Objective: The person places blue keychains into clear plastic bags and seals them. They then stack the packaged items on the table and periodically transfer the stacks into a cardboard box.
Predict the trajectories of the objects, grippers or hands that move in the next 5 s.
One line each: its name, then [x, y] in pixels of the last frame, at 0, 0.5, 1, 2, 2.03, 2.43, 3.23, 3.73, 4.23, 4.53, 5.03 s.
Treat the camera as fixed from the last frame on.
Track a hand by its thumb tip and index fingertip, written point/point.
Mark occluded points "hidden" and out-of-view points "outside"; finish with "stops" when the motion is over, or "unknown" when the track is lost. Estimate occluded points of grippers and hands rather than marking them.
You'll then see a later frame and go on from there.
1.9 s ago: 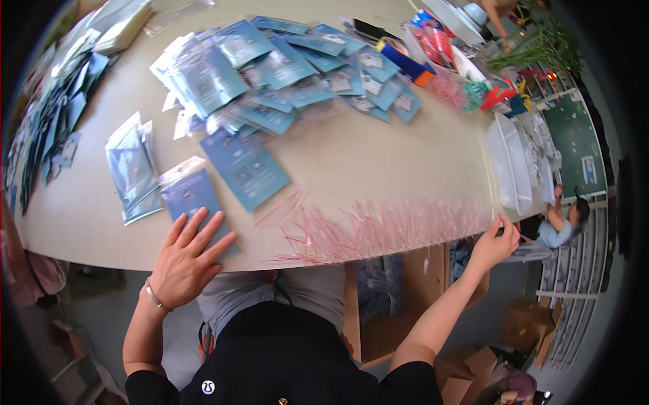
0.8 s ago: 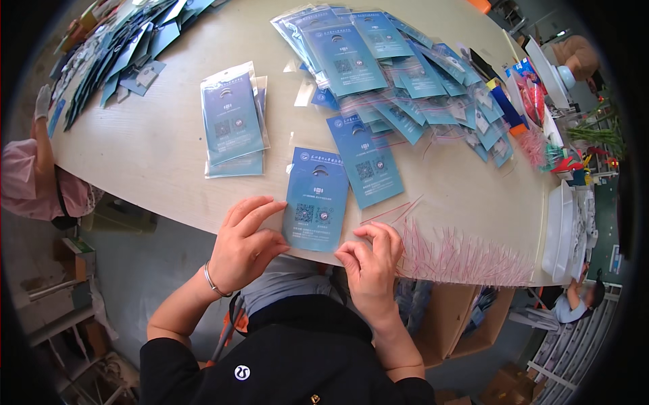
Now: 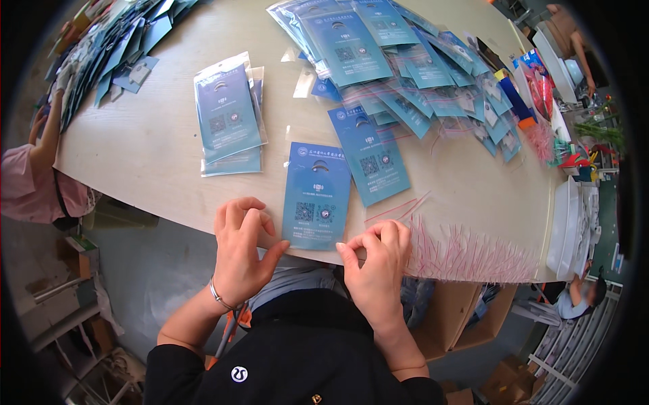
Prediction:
blue card packet in clear bag: [315, 194] [313, 193] [235, 107] [238, 116] stops
blue card packet in clear bag: [369, 155] [369, 155] [335, 173] [306, 166] [308, 166] [312, 165] [325, 200] [326, 202] [327, 202] [324, 199] [313, 220]
left hand: [276, 244]/[276, 238] [308, 263]/[328, 244] [252, 172]/[274, 143] [311, 227]/[338, 189] [311, 228]/[338, 189] [311, 231]/[341, 191] [296, 287]/[306, 235] [290, 256]/[283, 250] [288, 249]/[282, 247] [287, 249]/[291, 237] [305, 278]/[324, 270]
right hand: [338, 248]/[353, 245] [354, 233]/[370, 212] [309, 258]/[329, 217] [455, 297]/[461, 286] [504, 283]/[509, 275] [531, 279]/[531, 281] [345, 266]/[348, 253] [349, 256]/[357, 253] [347, 252]/[359, 253] [353, 247]/[366, 251] [380, 193]/[384, 166]

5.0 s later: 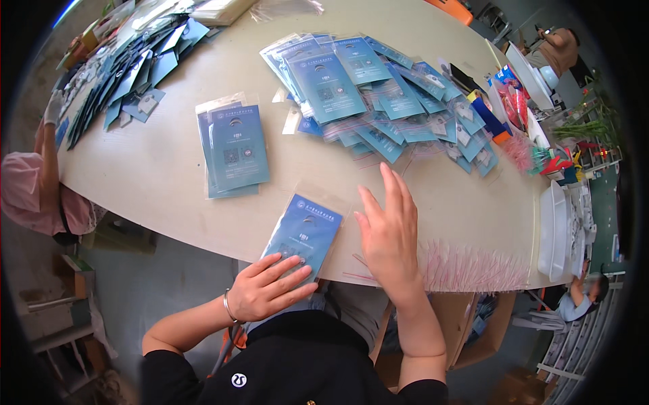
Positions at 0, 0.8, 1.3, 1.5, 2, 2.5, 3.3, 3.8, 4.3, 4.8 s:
blue card packet in clear bag: [301, 239] [254, 128] stops
blue card packet in clear bag: [328, 87] [309, 192] [314, 188] [310, 189] [314, 186] [309, 182] [316, 221] stops
left hand: [296, 292]/[313, 284] [320, 244]/[338, 204] [307, 237]/[328, 201] [309, 237]/[332, 203] [305, 229]/[330, 200] [295, 225]/[321, 198] [311, 291]/[333, 232] [287, 275]/[286, 266] [283, 270]/[278, 265] [284, 267]/[278, 262]
right hand: [360, 213]/[362, 189] [340, 267]/[338, 252] [338, 257]/[342, 250] [342, 246]/[346, 237] [326, 274]/[331, 269] [532, 287]/[531, 289] [370, 289]/[362, 270] [334, 281]/[335, 271] [336, 270]/[346, 270] [338, 268]/[349, 269]

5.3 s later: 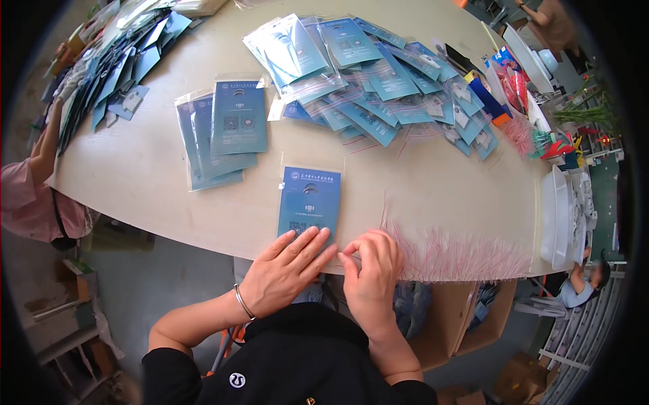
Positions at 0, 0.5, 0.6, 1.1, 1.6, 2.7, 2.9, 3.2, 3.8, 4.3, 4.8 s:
blue card packet in clear bag: [308, 211] [224, 129] [231, 122] [209, 123] [233, 141] stops
blue card packet in clear bag: [292, 51] [292, 51] [292, 51] [292, 51] [288, 106] [292, 169] [286, 168] [281, 168] [300, 214] stops
left hand: [307, 273]/[332, 249] [245, 179]/[256, 154] [256, 172]/[266, 142] [257, 151]/[252, 110] [313, 177]/[311, 130] [279, 219]/[308, 193] [273, 218]/[304, 191] [272, 220]/[303, 194] [288, 268]/[301, 246] [268, 265]/[263, 258] [268, 261]/[262, 260]
right hand: [342, 253]/[349, 245] [330, 210]/[330, 181] [327, 217]/[327, 190] [320, 184]/[315, 165] [327, 235]/[320, 211] [533, 280]/[531, 281] [528, 278]/[527, 280] [526, 277]/[525, 276] [327, 269]/[321, 257] [325, 264]/[334, 262] [324, 260]/[337, 262]

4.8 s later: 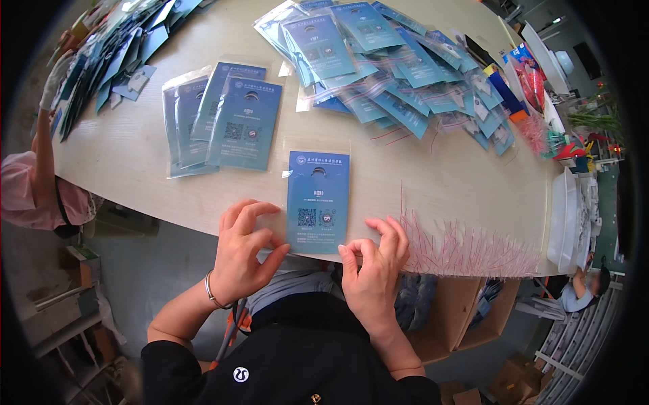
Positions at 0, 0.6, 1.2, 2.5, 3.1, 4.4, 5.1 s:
blue card packet in clear bag: [317, 200] [313, 198] [223, 107] [247, 101] stops
blue card packet in clear bag: [319, 49] [319, 49] [302, 90] [312, 157] [304, 152] [320, 200] [321, 199]
left hand: [280, 249]/[274, 248] [306, 263]/[332, 243] [242, 160]/[261, 126] [304, 213]/[330, 175] [294, 210]/[322, 172] [287, 250]/[278, 243] [290, 245]/[294, 237]
right hand: [339, 249]/[352, 252] [345, 248]/[356, 242] [335, 171]/[329, 147] [373, 303]/[381, 300] [514, 266]/[514, 270] [341, 251]/[351, 249] [343, 246]/[360, 248]

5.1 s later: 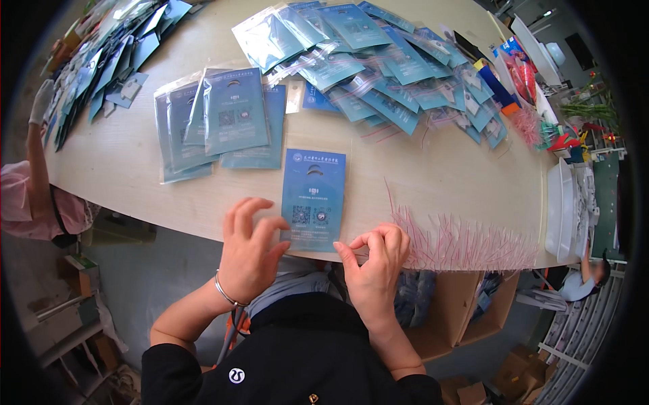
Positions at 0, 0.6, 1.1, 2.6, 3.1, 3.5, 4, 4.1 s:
blue card packet in clear bag: [312, 198] [243, 174] [207, 106] stops
blue card packet in clear bag: [330, 70] [330, 70] [310, 157] [295, 170] [308, 199] [309, 202] stops
left hand: [285, 246]/[288, 238] [251, 242]/[273, 234] [301, 194]/[318, 153] [295, 218]/[319, 177] [300, 266]/[312, 227] [276, 258]/[275, 248] [277, 251]/[272, 249] [277, 251]/[272, 250]
right hand: [338, 245]/[355, 247] [346, 139]/[344, 112] [310, 250]/[309, 225] [514, 268]/[515, 265] [338, 261]/[333, 249] [335, 257]/[342, 254] [337, 253]/[348, 253] [336, 251]/[349, 254]

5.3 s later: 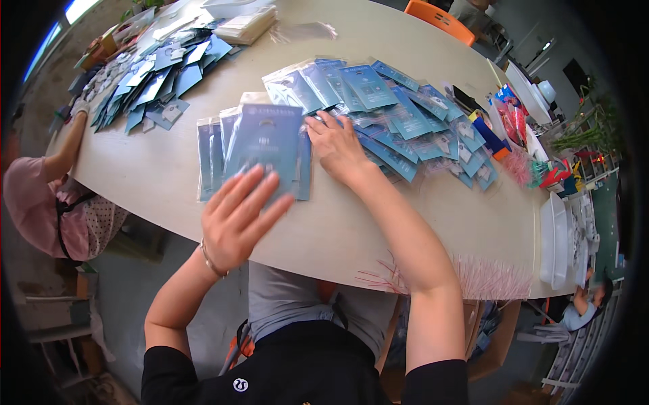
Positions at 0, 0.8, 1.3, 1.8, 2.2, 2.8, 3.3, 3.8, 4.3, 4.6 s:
blue card packet in clear bag: [264, 150] [279, 129] stops
blue card packet in clear bag: hidden [319, 207] [317, 206] [316, 205] [309, 231] [313, 234] [317, 231] [316, 231] [316, 228] [288, 253]
left hand: [270, 211]/[283, 196] [329, 252]/[350, 222] [321, 253]/[345, 220] [314, 252]/[339, 219] [303, 279]/[324, 244] [283, 285]/[281, 273] [285, 272]/[279, 268] [285, 270]/[278, 267] [315, 288]/[334, 262] [282, 299]/[296, 295]
right hand: [319, 142]/[312, 134] [345, 290]/[343, 279] [336, 284]/[342, 281] [466, 296]/[468, 297] [367, 294]/[363, 275] [332, 281]/[338, 278] [334, 274]/[345, 275] [334, 274]/[347, 274] [338, 274]/[345, 267] [334, 260]/[346, 226]

